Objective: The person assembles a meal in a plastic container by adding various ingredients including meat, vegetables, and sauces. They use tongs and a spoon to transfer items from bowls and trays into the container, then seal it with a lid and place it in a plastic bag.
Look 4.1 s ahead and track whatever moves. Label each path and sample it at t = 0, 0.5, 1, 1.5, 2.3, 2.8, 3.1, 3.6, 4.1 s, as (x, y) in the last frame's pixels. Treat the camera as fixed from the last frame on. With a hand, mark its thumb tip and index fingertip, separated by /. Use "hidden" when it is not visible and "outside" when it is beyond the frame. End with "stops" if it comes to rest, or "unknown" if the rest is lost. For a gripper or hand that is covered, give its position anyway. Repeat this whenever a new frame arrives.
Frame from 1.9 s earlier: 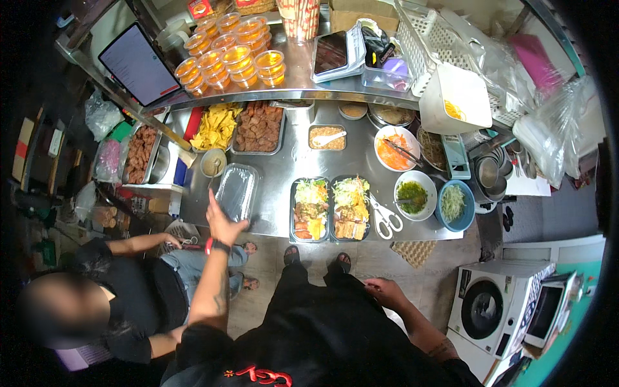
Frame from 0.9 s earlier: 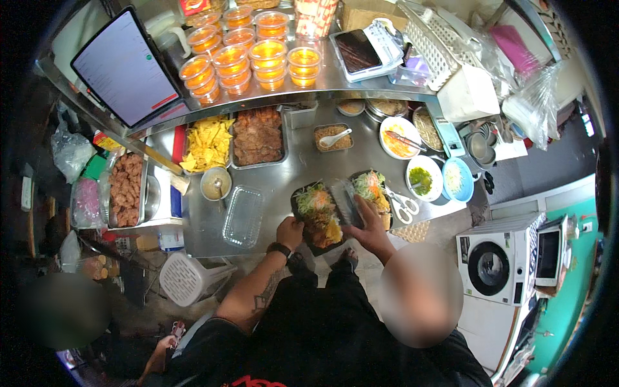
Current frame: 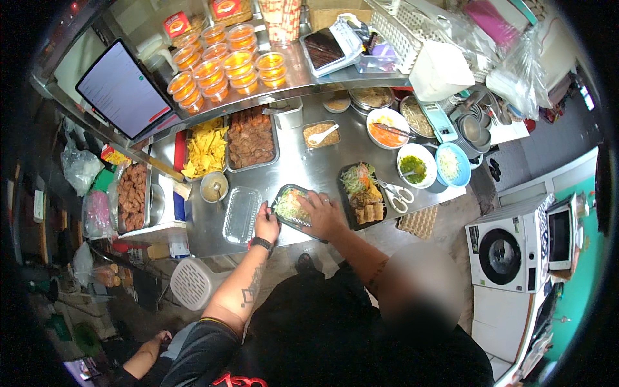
black meal container with meat, egg and salad: (300, 211) (301, 209) (303, 209) (305, 210) (302, 190) (307, 190) (307, 190) (287, 198) (272, 203)
clear plastic lid: (300, 210) (302, 208) (303, 208) (305, 209) (302, 189) (307, 190) (307, 190) (287, 198) (272, 203)
clear plastic lid: (242, 215) (242, 215) (242, 215) (242, 215) (245, 220) (355, 205) (403, 206) (366, 187) (359, 193)
left hand: (272, 214)/(269, 203) (273, 211)/(274, 206) (272, 210)/(274, 214) (273, 210)/(276, 212) (254, 239)/(223, 221) (341, 228)/(338, 201) (350, 215)/(349, 177) (310, 220)/(306, 186) (343, 208)/(343, 206)
right hand: (304, 226)/(301, 197) (303, 227)/(299, 197) (302, 228)/(298, 197) (306, 231)/(303, 200) (292, 219)/(296, 190) (338, 237)/(371, 200) (385, 236)/(413, 212) (364, 206)/(387, 180) (355, 212)/(376, 183)

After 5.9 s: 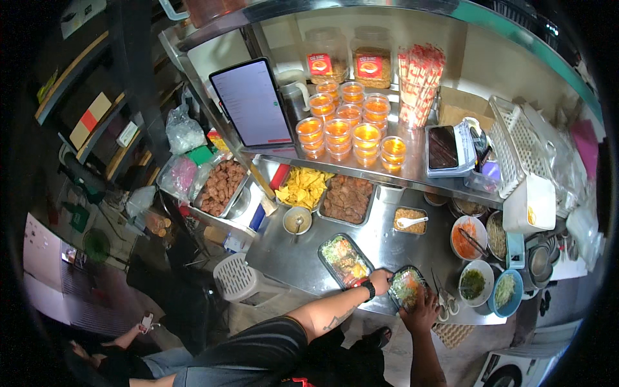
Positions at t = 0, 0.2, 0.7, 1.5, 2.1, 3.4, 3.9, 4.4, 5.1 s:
black meal container with spring rolls and salad: (411, 291) (406, 287) (390, 285) (381, 286) (380, 288) (379, 290) (392, 267) (379, 254) (337, 280)
clear plastic lid: (411, 291) (406, 287) (390, 285) (381, 286) (379, 289) (378, 290) (391, 265) (378, 251) (338, 278)
left hand: (388, 283)/(393, 275) (383, 282)/(388, 275) (366, 288)/(366, 280) (364, 265)/(367, 265) (365, 265)/(368, 267) (363, 279)/(352, 279) (377, 278)/(383, 258) (365, 254)/(379, 245) (327, 279)/(342, 271)
right hand: (404, 311)/(422, 286) (402, 308)/(417, 282) (388, 305)/(396, 278) (381, 307)/(385, 277) (371, 304)/(389, 273) (398, 296)/(409, 297) (407, 289)/(418, 277) (534, 192)/(534, 191) (531, 203)/(532, 202)

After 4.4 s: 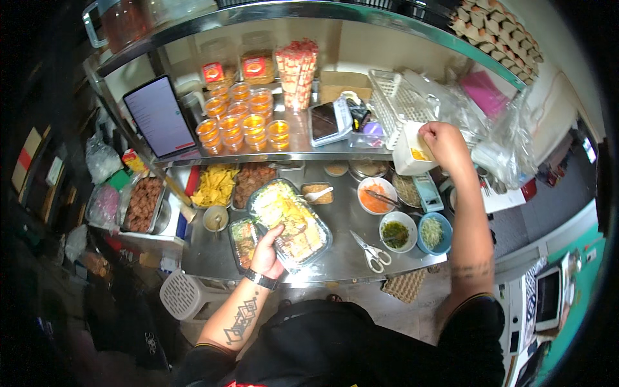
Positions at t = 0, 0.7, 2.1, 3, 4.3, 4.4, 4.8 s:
black meal container with spring rolls and salad: (289, 223) (256, 257) (270, 268) (268, 271) (311, 264) (307, 258) (296, 252)
clear plastic lid: (289, 223) (256, 257) (270, 268) (268, 271) (311, 264) (307, 258) (296, 252)
left hand: (278, 227)/(289, 217) (254, 260)/(266, 250) (261, 275)/(275, 267) (268, 292)/(280, 266) (309, 275)/(313, 257) (303, 275)/(309, 255) (294, 275)/(297, 256)
right hand: (421, 139)/(422, 138) (424, 150)/(425, 148) (291, 256)/(287, 256) (301, 234)/(297, 229) (304, 252)/(313, 245) (318, 254)/(330, 246) (327, 247)/(328, 237)

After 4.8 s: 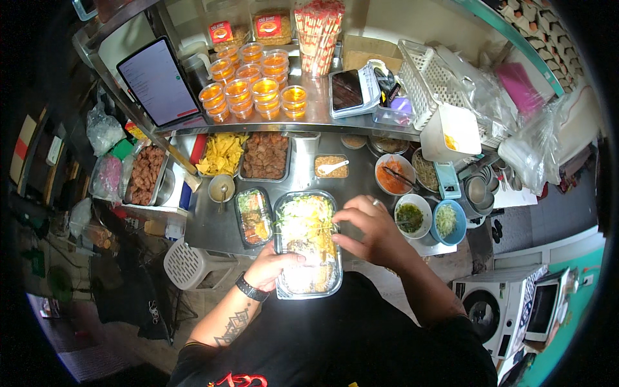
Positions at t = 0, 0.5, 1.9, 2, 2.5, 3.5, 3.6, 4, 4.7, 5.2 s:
black meal container with meat, egg and salad: (254, 217) (254, 217) (254, 217) (254, 217) (254, 217) (258, 215) (260, 215) (259, 218) (263, 221) (264, 227)
black meal container with spring rolls and salad: (308, 244) (306, 246) (261, 235) (269, 234) (300, 234) (331, 226) stops
clear plastic lid: (254, 217) (254, 217) (254, 217) (254, 217) (254, 217) (258, 215) (260, 215) (259, 218) (263, 221) (264, 227)
clear plastic lid: (308, 244) (306, 246) (261, 235) (269, 234) (300, 234) (331, 226) stops
chopsticks in red and white wrapper: hidden hidden (364, 93) (322, 159) (324, 235) (343, 232) (344, 231) (349, 231) stops
left hand: (302, 261)/(307, 239) (302, 264)/(304, 240) (256, 247)/(242, 224) (260, 243)/(248, 219) (292, 238)/(282, 219) (255, 218)/(242, 224) (258, 215)/(244, 220) (251, 220)/(241, 218) (259, 219)/(259, 217) (246, 218)/(264, 217)
right hand: (342, 236)/(345, 226) (331, 258)/(331, 252) (411, 63)/(404, 60) (351, 109)/(346, 109) (329, 202)/(335, 193) (309, 251)/(309, 238) (312, 251)/(309, 232) outside (414, 236)/(421, 230) (382, 353)/(367, 346)

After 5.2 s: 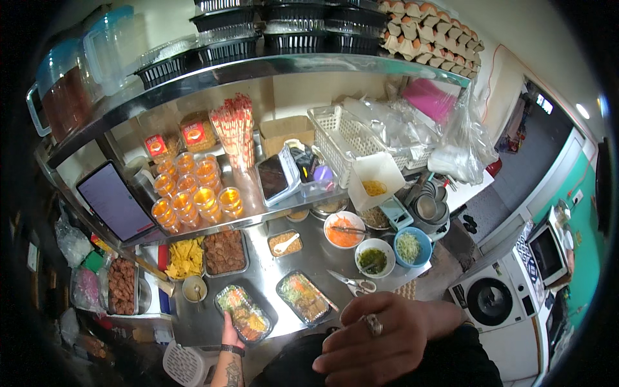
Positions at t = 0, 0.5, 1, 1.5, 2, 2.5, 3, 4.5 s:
black meal container with meat, egg and salad: (244, 313) (251, 312) (255, 304) (263, 319) (262, 329) (250, 336) (255, 344) (255, 342)
clear plastic lid: (244, 313) (251, 312) (255, 304) (263, 319) (262, 329) (250, 336) (255, 344) (255, 342)
left hand: (225, 310)/(241, 305) (220, 307)/(245, 298) (239, 307)/(246, 299) (259, 326)/(261, 314) (253, 339)/(260, 324) (239, 348)/(246, 331) (247, 353)/(255, 334) (252, 361)/(245, 339)
right hand: (350, 377)/(334, 375) (376, 180)/(380, 178) (381, 172)/(388, 172) (318, 262)/(313, 259) (270, 314)/(264, 308) (267, 308)/(260, 309) (225, 320)/(224, 320) (263, 336)/(280, 331)

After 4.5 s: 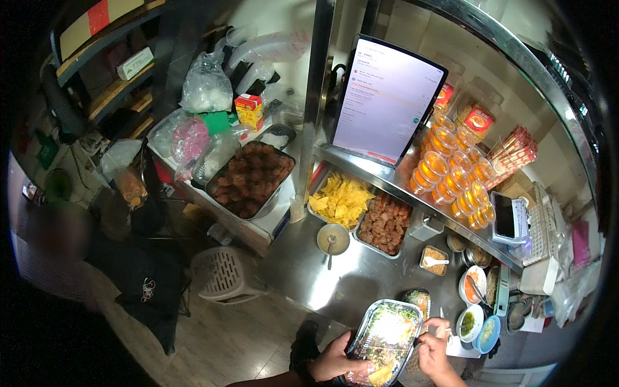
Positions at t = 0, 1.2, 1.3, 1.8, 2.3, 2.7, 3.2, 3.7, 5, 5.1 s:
black meal container with meat, egg and salad: (383, 343) (358, 309) (361, 306) (369, 294) stops
clear plastic lid: (383, 343) (358, 309) (361, 306) (369, 294) stops
small clear plastic bag: hidden hidden hidden hidden (567, 234) (552, 218) (567, 237) (526, 282) (317, 336) (315, 334)
left hand: (370, 361)/(369, 333) (358, 319)/(342, 301) (361, 314)/(345, 299) (363, 302)/(347, 287) (334, 332)/(326, 322) (349, 333)/(339, 324) (338, 349)/(330, 340) (456, 324)/(463, 289) (332, 347)/(320, 343) (330, 341)/(315, 341)

